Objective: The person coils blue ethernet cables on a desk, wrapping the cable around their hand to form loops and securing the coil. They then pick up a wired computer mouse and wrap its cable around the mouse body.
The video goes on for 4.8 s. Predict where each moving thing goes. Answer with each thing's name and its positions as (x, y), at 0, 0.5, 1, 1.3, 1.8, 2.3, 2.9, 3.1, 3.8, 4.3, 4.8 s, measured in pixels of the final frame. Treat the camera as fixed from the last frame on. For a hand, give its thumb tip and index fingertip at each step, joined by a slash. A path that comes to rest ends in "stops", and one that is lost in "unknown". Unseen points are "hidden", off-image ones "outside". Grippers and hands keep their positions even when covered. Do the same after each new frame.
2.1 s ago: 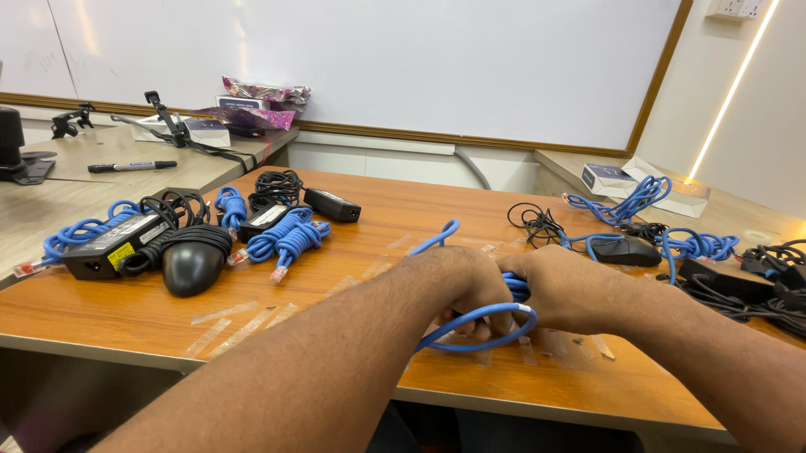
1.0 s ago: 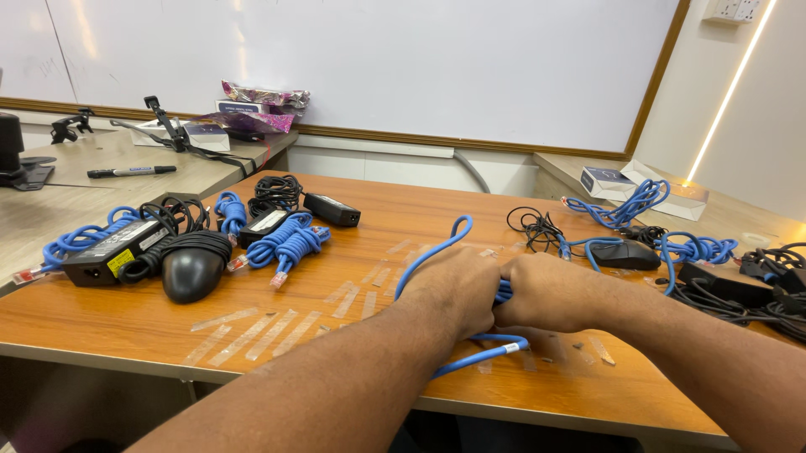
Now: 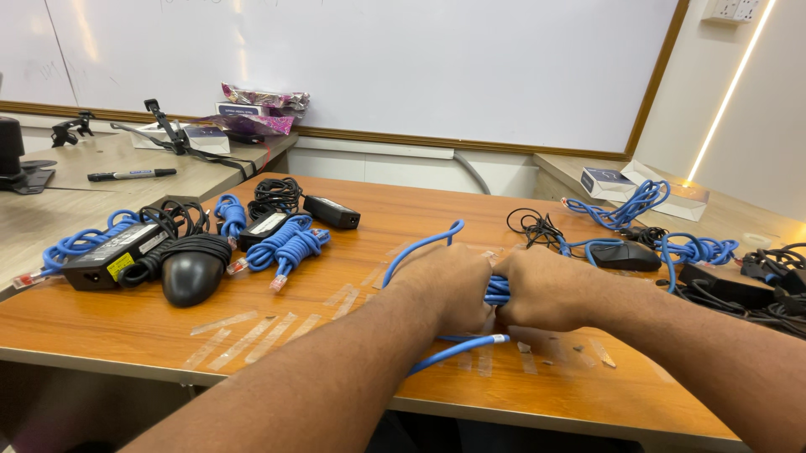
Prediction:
blue ethernet cable: (497, 289) (498, 290) (502, 296) (503, 277) (501, 304) (531, 199) (533, 223) (535, 231) (497, 301) (479, 292) (535, 264)
left hand: (494, 327)/(475, 294) (510, 333)/(484, 305) (492, 318)/(481, 301) (475, 296)/(463, 291) (479, 212)/(462, 228) (442, 233)/(430, 241) (491, 323)/(458, 336) (502, 327)/(463, 337) (538, 251)/(508, 250) (489, 241)/(446, 263) (400, 233)/(407, 224)
right hand: (493, 322)/(503, 306) (502, 310)/(489, 274) (493, 330)/(513, 322) (498, 315)/(515, 322) (503, 349)/(539, 356) (503, 228)/(552, 237) (533, 250)/(516, 247) (534, 263)/(510, 257) (489, 328)/(498, 328) (471, 291)/(496, 335) (532, 236)/(534, 285)

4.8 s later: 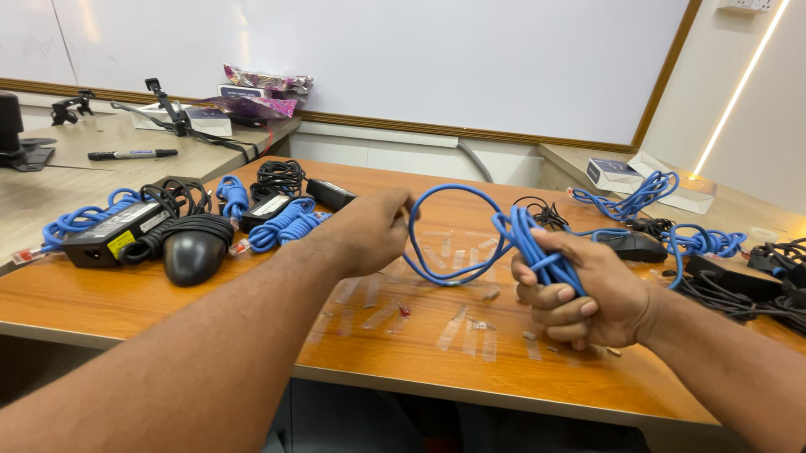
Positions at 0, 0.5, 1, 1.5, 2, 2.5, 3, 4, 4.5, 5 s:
blue ethernet cable: (539, 255) (522, 296) (524, 297) (509, 300) (516, 286) (533, 256) (492, 220) (406, 214) (410, 220) (541, 287)
left hand: (401, 223)/(409, 214) (494, 312)/(523, 249) (489, 319)/(503, 253) (479, 304)/(472, 288) (492, 312)/(474, 298) (531, 284)/(510, 282) (483, 249)/(470, 262) (428, 223)/(407, 248) (429, 232)/(407, 254) (540, 316)/(512, 327)
right hand: (536, 227)/(538, 276) (506, 262)/(528, 310) (506, 252)/(531, 309) (494, 268)/(475, 275) (498, 254)/(512, 296) (516, 271)/(519, 279) (500, 271)/(509, 290) (512, 243)/(528, 282) (510, 227)/(558, 273) (562, 178)/(603, 214)

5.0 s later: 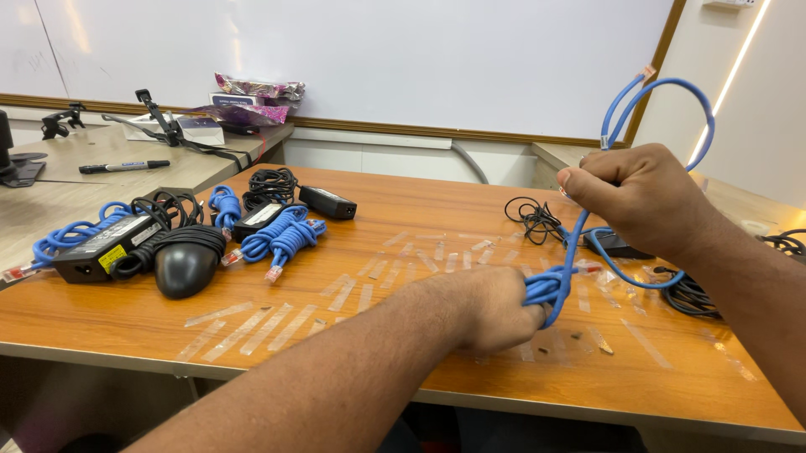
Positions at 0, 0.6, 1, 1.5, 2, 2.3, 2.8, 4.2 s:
blue ethernet cable: (542, 289) (611, 298) (582, 268) (580, 244) (613, 205) (574, 199) (542, 179) (583, 305)
left hand: (540, 318)/(513, 329) (584, 330)/(556, 280) (582, 326)/(551, 246) (622, 279)/(582, 239) (595, 209)/(590, 199) (617, 208)/(574, 245) (580, 202)/(538, 223) (608, 295)/(549, 356)
right hand: (561, 178)/(604, 215) (544, 206)/(571, 244) (540, 252)/(543, 258) (529, 283)/(526, 274) (516, 266)/(518, 255) (523, 255)/(524, 250) (541, 272)/(542, 272) (534, 202)/(554, 239)

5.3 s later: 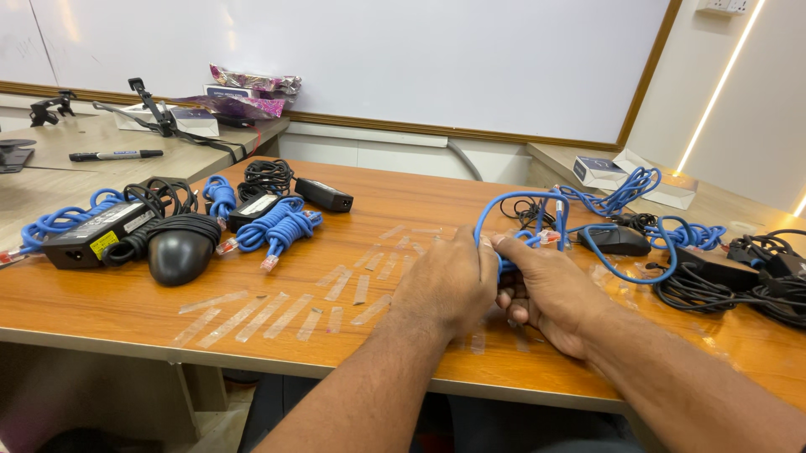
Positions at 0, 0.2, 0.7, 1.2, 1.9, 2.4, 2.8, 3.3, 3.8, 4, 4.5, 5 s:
blue ethernet cable: (506, 258) (501, 259) (488, 279) (504, 268) (500, 258) (504, 240) (502, 240) (472, 262) (493, 252) (498, 261) (482, 262) (477, 267)
left hand: (488, 240)/(474, 251) (477, 232)/(473, 268) (489, 249)/(494, 290) (471, 235)/(467, 270) (471, 224)/(481, 273) (467, 225)/(462, 255) (464, 224)/(460, 256) (462, 239)/(485, 266) (464, 233)/(464, 262) (468, 233)/(465, 263) (461, 228)/(469, 271) (465, 235)/(475, 278)
right hand: (495, 237)/(488, 267) (492, 240)/(489, 282) (496, 249)/(495, 285) (490, 240)/(499, 278) (498, 221)/(506, 262) (482, 228)/(467, 259) (487, 236)/(477, 247) (485, 244)/(465, 231) (498, 221)/(510, 271) (494, 239)/(498, 274) (493, 236)/(495, 276) (492, 247)/(495, 275)

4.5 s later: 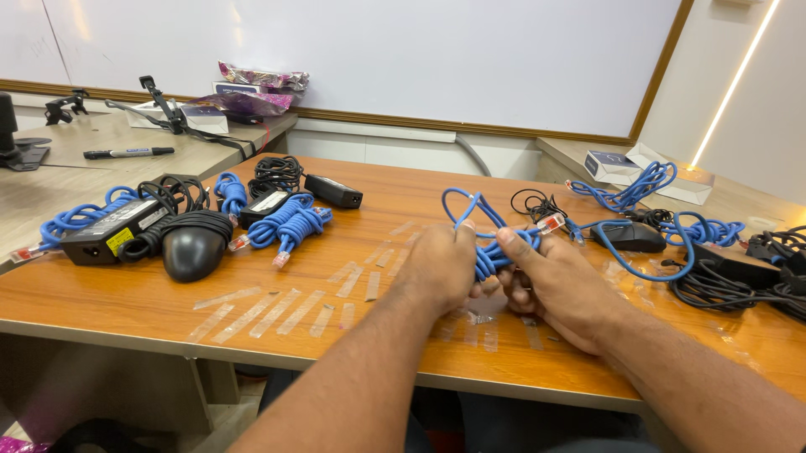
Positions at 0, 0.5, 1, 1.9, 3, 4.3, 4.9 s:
blue ethernet cable: (490, 258) (485, 264) (504, 255) (506, 263) (501, 258) (490, 271) (513, 253)
left hand: (469, 224)/(477, 267) (473, 231)/(483, 275) (483, 249)/(476, 259) (480, 232)/(476, 264) (500, 242)/(513, 278) (500, 243)/(511, 296) (493, 247)/(483, 263)
right hand: (502, 231)/(503, 272) (500, 243)/(504, 271) (506, 223)/(526, 268) (497, 232)/(509, 269) (497, 225)/(506, 241) (511, 226)/(514, 258) (508, 225)/(528, 251)

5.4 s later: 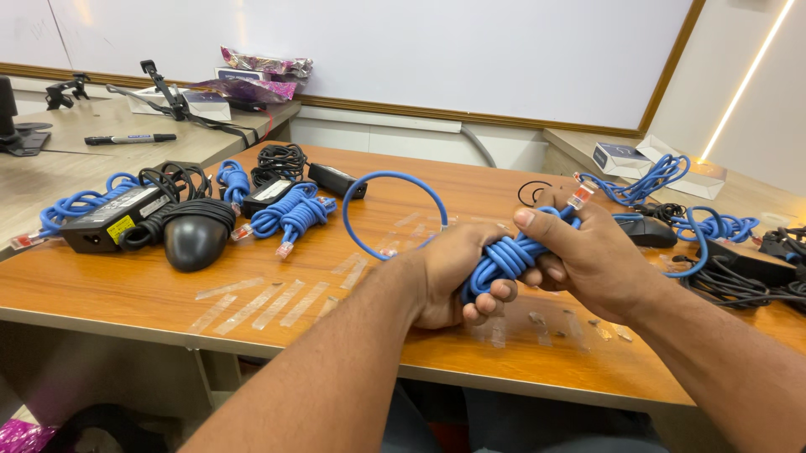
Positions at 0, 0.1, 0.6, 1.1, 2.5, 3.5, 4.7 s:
blue ethernet cable: (509, 257) (514, 250) (510, 258) (491, 258) (517, 254) (513, 261) (523, 267)
left hand: (504, 233)/(524, 278) (499, 227)/(512, 262) (500, 228)/(498, 282) (509, 228)/(519, 279) (531, 212)/(560, 274) (505, 219)/(529, 284) (542, 238)/(539, 288)
right hand: (523, 212)/(538, 240) (518, 205)/(538, 248) (513, 224)/(519, 247) (516, 219)/(513, 233) (530, 198)/(525, 223) (524, 204)/(519, 247) (526, 216)/(529, 233)

